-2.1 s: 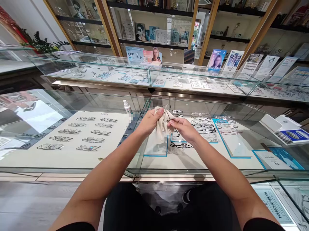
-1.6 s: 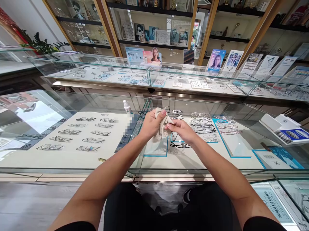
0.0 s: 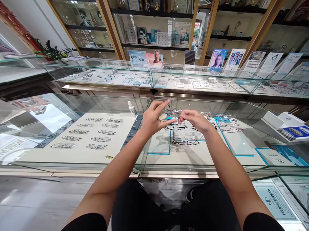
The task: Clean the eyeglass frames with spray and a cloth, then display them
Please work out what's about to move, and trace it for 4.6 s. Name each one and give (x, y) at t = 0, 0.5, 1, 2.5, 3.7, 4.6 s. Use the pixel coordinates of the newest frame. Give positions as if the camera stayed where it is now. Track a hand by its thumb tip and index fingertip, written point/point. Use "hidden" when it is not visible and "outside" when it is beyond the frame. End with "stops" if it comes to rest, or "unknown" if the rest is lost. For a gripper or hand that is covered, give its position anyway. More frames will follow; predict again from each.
beige cleaning cloth: (163, 117) (166, 96) (143, 78) (150, 78) (158, 83) (146, 74)
black-framed eyeglasses: (174, 117) (181, 95) (179, 71) (181, 70) (184, 73) (178, 70)
left hand: (176, 121)/(169, 102) (184, 104)/(179, 88) (171, 80)/(158, 64) (172, 77)/(163, 61) (180, 84)/(169, 64) (165, 72)/(158, 60)
right hand: (179, 115)/(182, 121) (192, 93)/(195, 103) (199, 89)/(203, 68) (198, 80)/(198, 67) (193, 81)/(195, 69) (197, 78)/(195, 68)

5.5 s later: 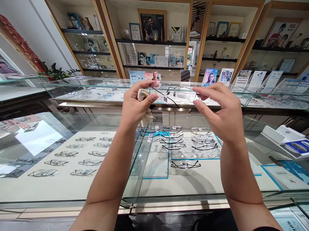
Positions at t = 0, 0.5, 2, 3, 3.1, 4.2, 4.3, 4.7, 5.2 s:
beige cleaning cloth: (143, 98) (142, 97) (141, 101) (144, 101) (150, 105) (161, 114) (162, 113) (160, 112) (155, 108)
black-framed eyeglasses: (172, 92) (173, 90) (178, 91) (179, 96) (182, 101) (184, 101) (180, 102) (172, 106) (172, 107)
left hand: (160, 95)/(156, 84) (161, 95)/(154, 84) (166, 103)/(153, 83) (169, 105)/(160, 86) (175, 113)/(167, 93) (183, 112)/(180, 115) (184, 110)/(182, 112) (184, 108)/(177, 114) (177, 112)/(172, 112)
right hand: (195, 100)/(189, 91) (196, 96)/(193, 88) (207, 88)/(202, 87) (208, 89)/(199, 87) (200, 96)/(195, 96) (184, 103)/(184, 107) (180, 105)/(181, 107) (174, 107)/(176, 110) (167, 108)/(173, 109)

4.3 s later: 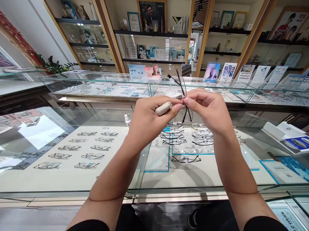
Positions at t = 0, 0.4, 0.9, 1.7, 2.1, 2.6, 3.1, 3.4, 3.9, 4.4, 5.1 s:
beige cleaning cloth: (164, 108) (161, 107) (156, 103) (149, 121) (147, 137) (147, 139) (151, 131) (150, 131) (152, 120) (166, 132) (167, 135)
black-framed eyeglasses: (183, 96) (176, 101) (176, 101) (148, 140) (149, 148) (151, 149) (149, 147) stops
thin round metal eyeglasses: hidden hidden hidden hidden hidden hidden (153, 129) (153, 129) (167, 112) (179, 122) (178, 124)
left hand: (186, 105)/(184, 107) (186, 103)/(178, 110) (179, 107)/(173, 107) (148, 126)/(146, 130) (145, 140)/(143, 142) (147, 142)/(145, 143) (149, 134)/(148, 134) (148, 133)/(146, 134) (165, 116)/(163, 117) (180, 125)/(176, 126) (177, 126)/(175, 128)
right hand: (182, 100)/(183, 103) (176, 102)/(178, 105) (169, 103)/(175, 104) (196, 100)/(189, 103) (192, 102)/(191, 104) (197, 103)/(196, 107) (190, 105)/(193, 116) (195, 109)/(199, 121) (184, 118)/(188, 119) (182, 126)/(182, 127) (179, 130)/(180, 132)

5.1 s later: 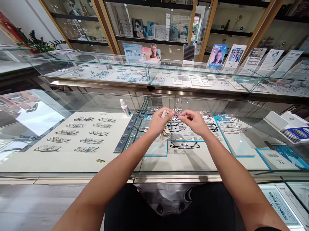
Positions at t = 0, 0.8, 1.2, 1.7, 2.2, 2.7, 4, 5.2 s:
beige cleaning cloth: (165, 122) (165, 122) (164, 121) (162, 118) (164, 116) (160, 117) (165, 118) (165, 124)
thin round metal eyeglasses: (177, 110) (178, 110) (178, 110) (177, 108) (181, 109) (165, 104) (176, 111) (177, 114)
left hand: (176, 112)/(174, 115) (178, 113)/(175, 114) (176, 110)/(171, 112) (173, 107)/(169, 109) (177, 111)/(173, 113) (168, 104)/(165, 107) (177, 112)/(175, 114) (179, 115)/(176, 116)
right hand: (177, 116)/(178, 119) (178, 116)/(182, 119) (180, 112)/(183, 115) (184, 109)/(185, 114) (183, 115)/(181, 118) (185, 116)/(184, 120) (187, 108)/(188, 110) (174, 118)/(174, 118)

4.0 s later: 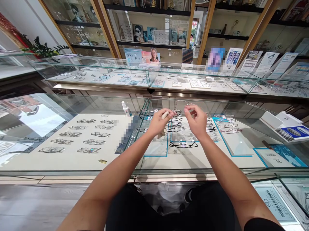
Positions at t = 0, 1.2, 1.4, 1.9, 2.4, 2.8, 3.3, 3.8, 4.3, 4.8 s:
beige cleaning cloth: (164, 118) (164, 124) (159, 119) (102, 108) (110, 125) stops
small white spray bottle: (126, 109) (126, 109) (126, 109) (126, 109) (126, 109) (126, 109) (147, 109) (154, 118) (160, 119) (166, 123)
left hand: (176, 113)/(174, 115) (177, 116)/(175, 117) (169, 111)/(167, 112) (111, 109)/(103, 105) (126, 107)/(110, 100) (133, 111)/(129, 108) (145, 95)/(152, 108) (156, 103)/(159, 120) (165, 109)/(164, 122) (173, 115)/(167, 126)
right hand: (185, 109)/(186, 111) (173, 119)/(172, 119) (174, 117)/(173, 118) (176, 114)/(176, 118) (178, 113)/(175, 116) (179, 112)/(175, 115) (181, 111)/(176, 116) (175, 117)/(172, 122) (173, 119)/(169, 125) (179, 112)/(174, 118)

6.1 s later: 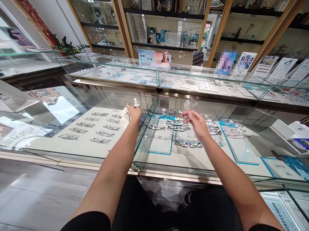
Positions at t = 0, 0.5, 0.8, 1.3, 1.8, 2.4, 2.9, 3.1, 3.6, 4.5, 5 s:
beige cleaning cloth: (125, 117) (123, 115) (114, 107) (167, 98) (175, 111) (180, 115) (180, 119) (181, 120) (179, 117) (173, 118) (174, 118)
thin round metal eyeglasses: (187, 111) (187, 111) (188, 111) (190, 109) (190, 110) (197, 107) (200, 106) (201, 106) (203, 105) (195, 109) (188, 113)
left hand: (140, 108)/(130, 102) (136, 103)/(130, 102) (121, 97)/(115, 95) (144, 85)/(153, 96) (177, 107)/(175, 112) (178, 112)/(181, 113) (176, 108)/(180, 114) (181, 112)/(182, 113) (175, 105)/(173, 110) (169, 103)/(168, 106) (174, 106)/(172, 109)
right hand: (188, 111)/(182, 116) (188, 111)/(182, 115) (188, 111)/(182, 115) (192, 109)/(185, 113) (195, 111)/(188, 115) (199, 106)/(194, 109) (203, 106)/(198, 109) (203, 104)/(199, 108) (206, 103)/(201, 106) (196, 107)/(191, 111) (190, 112)/(185, 116)

